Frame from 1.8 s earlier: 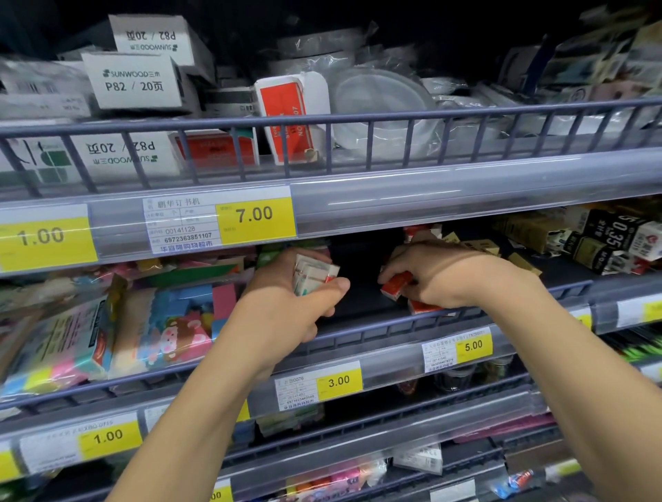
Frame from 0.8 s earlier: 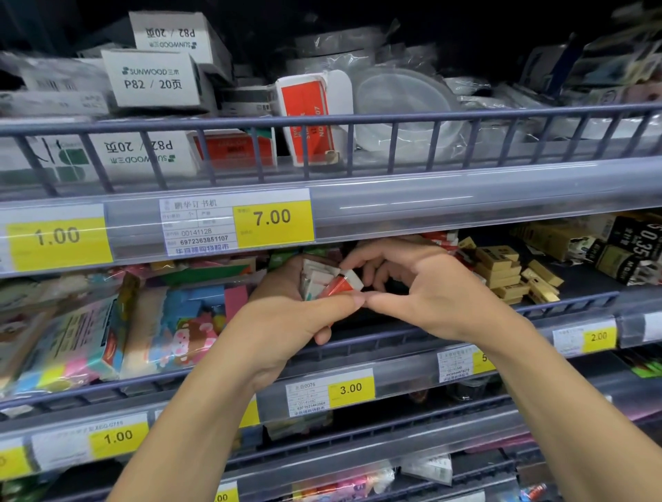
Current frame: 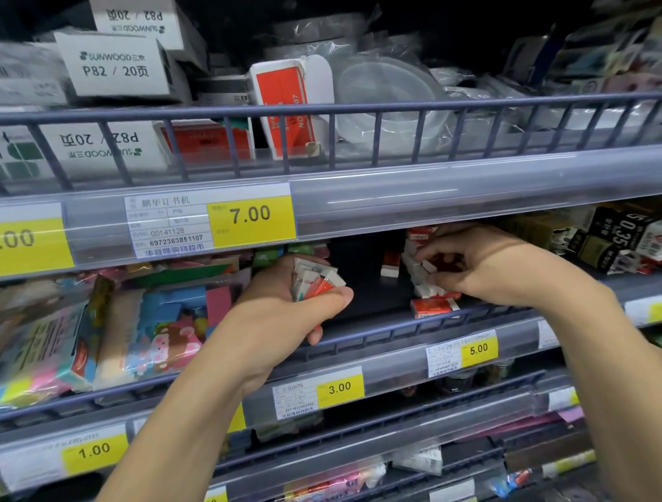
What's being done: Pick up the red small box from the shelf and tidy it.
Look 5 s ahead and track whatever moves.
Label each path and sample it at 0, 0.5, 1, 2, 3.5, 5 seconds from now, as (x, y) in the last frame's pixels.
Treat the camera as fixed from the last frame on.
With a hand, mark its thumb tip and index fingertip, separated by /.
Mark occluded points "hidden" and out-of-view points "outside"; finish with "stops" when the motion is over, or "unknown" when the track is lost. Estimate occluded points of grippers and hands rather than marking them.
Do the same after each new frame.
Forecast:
small red and white eraser: (324, 285) (322, 285) (307, 295) outside hidden hidden
small red and white eraser: hidden (449, 276) (409, 283) outside outside outside
white and teal eraser: (306, 278) (305, 280) (286, 293) outside hidden hidden
left hand: (352, 289)/(337, 274) (349, 291)/(331, 280) (338, 297)/(326, 310) outside unknown
right hand: (426, 277)/(409, 261) (440, 292)/(417, 278) (391, 291)/(401, 263) outside outside outside

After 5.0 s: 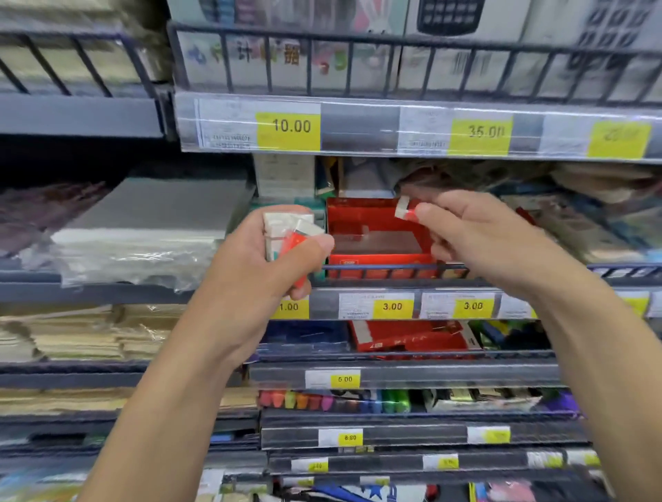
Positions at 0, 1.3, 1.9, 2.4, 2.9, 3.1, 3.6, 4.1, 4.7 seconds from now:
small red and white eraser: (297, 239) (308, 219) (312, 222) (318, 225) (366, 209) (352, 236) (349, 242) stops
small red and white eraser: (409, 210) (375, 229) (375, 228) (374, 226) stops
small red and white eraser: hidden hidden hidden hidden (287, 231) (284, 228) (275, 223) (282, 224) (290, 225)
white and teal eraser: (278, 237) (288, 217) (290, 220) (298, 222) (268, 217) (265, 216) (254, 213) (261, 217) (263, 220)
left hand: (327, 242)/(316, 220) (333, 223)/(316, 224) (336, 229)/(317, 225) (351, 239)/(329, 228) (300, 208)/(298, 218) (296, 209)/(297, 218) (289, 200)/(283, 207) (296, 207)/(293, 210) (297, 205)/(306, 214)
right hand: (412, 208)/(412, 234) (384, 235)/(384, 226) (381, 227)/(387, 219) (327, 214)/(331, 216) (376, 196)/(373, 195) (362, 224)/(356, 222) (356, 246)/(358, 235) (351, 249)/(352, 236) (298, 226)/(288, 209)

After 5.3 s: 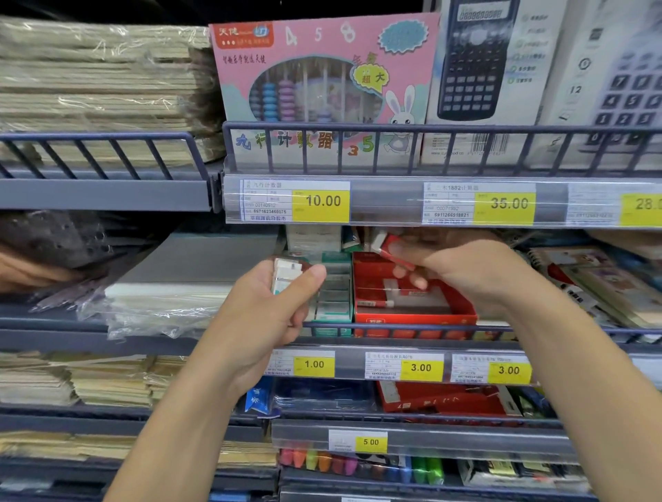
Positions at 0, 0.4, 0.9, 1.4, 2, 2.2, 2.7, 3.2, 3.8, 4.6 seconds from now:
small red and white eraser: (394, 249) (415, 288) (414, 297) (413, 303) hidden hidden hidden hidden hidden hidden
white and teal eraser: (288, 277) (302, 285) (309, 288) (319, 285) (341, 263) (364, 256) (339, 261) (332, 271) (333, 281) hidden
white and teal eraser: hidden hidden hidden (299, 275) (274, 277) (251, 271) (246, 275) (247, 280) (258, 281) (283, 275)
left hand: (324, 269)/(310, 283) (318, 287)/(312, 285) (325, 265)/(321, 289) (328, 264)/(324, 297) (300, 265)/(302, 286) (274, 256)/(267, 277) (262, 262)/(259, 273) (261, 276)/(260, 283) (267, 277)/(277, 286) (270, 271)/(277, 282)
right hand: (383, 245)/(388, 261) (413, 298)/(403, 276) (409, 303)/(402, 285) (377, 271)/(373, 265) (345, 253)/(341, 238) (354, 240)/(349, 236) (327, 267)/(322, 248) (317, 283)/(318, 274) (324, 286)/(323, 281) (291, 280)/(283, 267)

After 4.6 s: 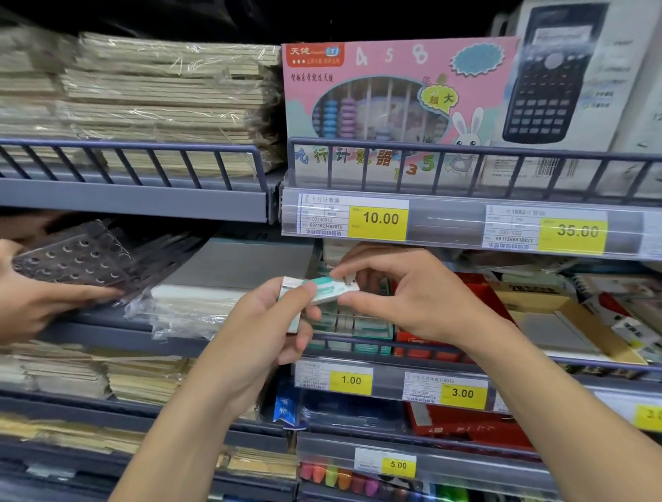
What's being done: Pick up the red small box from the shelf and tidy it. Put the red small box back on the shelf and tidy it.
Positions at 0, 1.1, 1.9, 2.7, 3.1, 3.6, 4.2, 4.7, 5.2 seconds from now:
white and teal eraser: (331, 289) (335, 304) hidden hidden hidden hidden hidden hidden hidden
white and teal eraser: (292, 299) (281, 294) (339, 289) (372, 303) (371, 303) hidden hidden hidden hidden
left hand: (317, 283)/(323, 295) (294, 292)/(309, 286) (330, 284)/(322, 279) (351, 341)/(350, 336) (346, 341)/(351, 326) outside outside outside outside
right hand: (340, 295)/(332, 281) (326, 309)/(329, 305) (338, 306)/(336, 276) (364, 307)/(357, 300) (367, 296)/(360, 281) outside outside unknown

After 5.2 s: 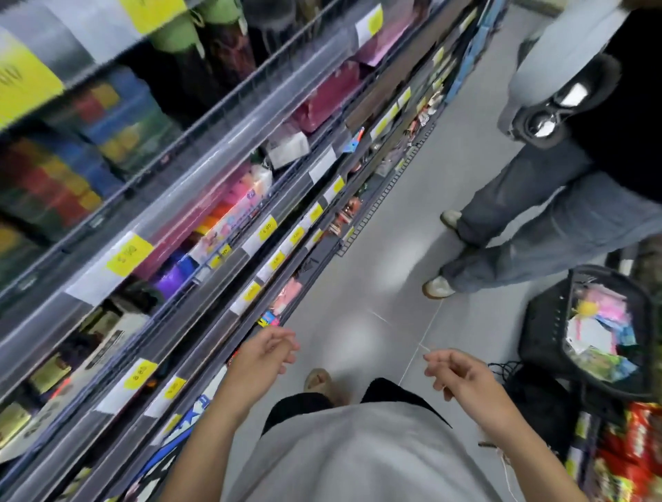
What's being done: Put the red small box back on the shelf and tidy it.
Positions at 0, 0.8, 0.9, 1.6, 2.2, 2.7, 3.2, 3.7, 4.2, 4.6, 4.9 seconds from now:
left hand: (287, 340)/(294, 337) outside outside outside outside outside outside outside outside outside outside
right hand: (434, 368)/(424, 362) (288, 22)/(273, 14) outside outside outside outside outside outside outside outside outside

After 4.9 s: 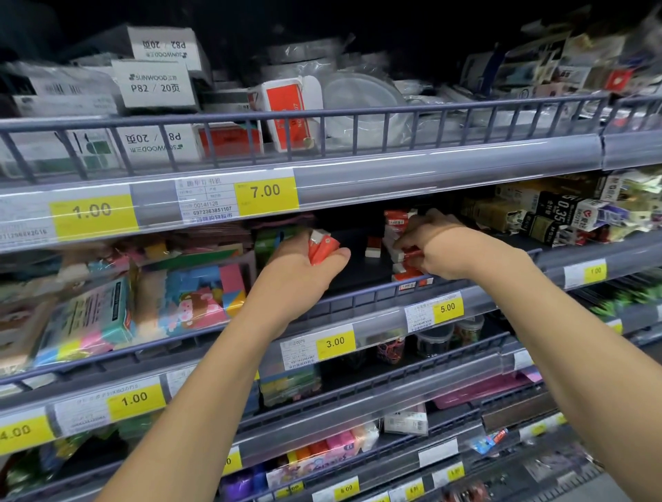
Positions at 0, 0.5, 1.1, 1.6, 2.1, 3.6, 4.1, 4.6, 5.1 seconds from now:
small red and white eraser: (316, 243) (312, 243) (326, 248) (310, 248) (304, 248) (295, 242) (298, 243) (296, 244) (284, 244)
small red and white eraser: (326, 248) (323, 247) (334, 255) (318, 254) (312, 254) (306, 246) (308, 247) (308, 248) (296, 248)
small red and white eraser: (410, 258) (406, 245) (344, 240) (328, 246) (323, 246) (324, 243) (328, 244) (327, 245) (319, 236)
small red and white eraser: (373, 247) (373, 247) (373, 248) (373, 249) (377, 255) (321, 272) (325, 273) (325, 274) (322, 268)
small red and white eraser: hidden hidden hidden hidden hidden (420, 263) (410, 263) (407, 265) (374, 227)
left hand: (344, 246)/(331, 257) (341, 245)/(336, 251) (357, 255)/(355, 267) (337, 254)/(328, 257) (332, 251)/(323, 253) (328, 260)/(328, 246) (333, 256)/(332, 246) (330, 258)/(330, 246) (325, 248)/(325, 235)
right hand: (408, 259)/(389, 248) (399, 253)/(391, 241) (355, 251)/(346, 230) (374, 255)/(360, 232) (377, 257)/(355, 247) (323, 277)/(317, 227) (415, 258)/(401, 258) (408, 270)/(397, 266) (375, 235)/(370, 227)

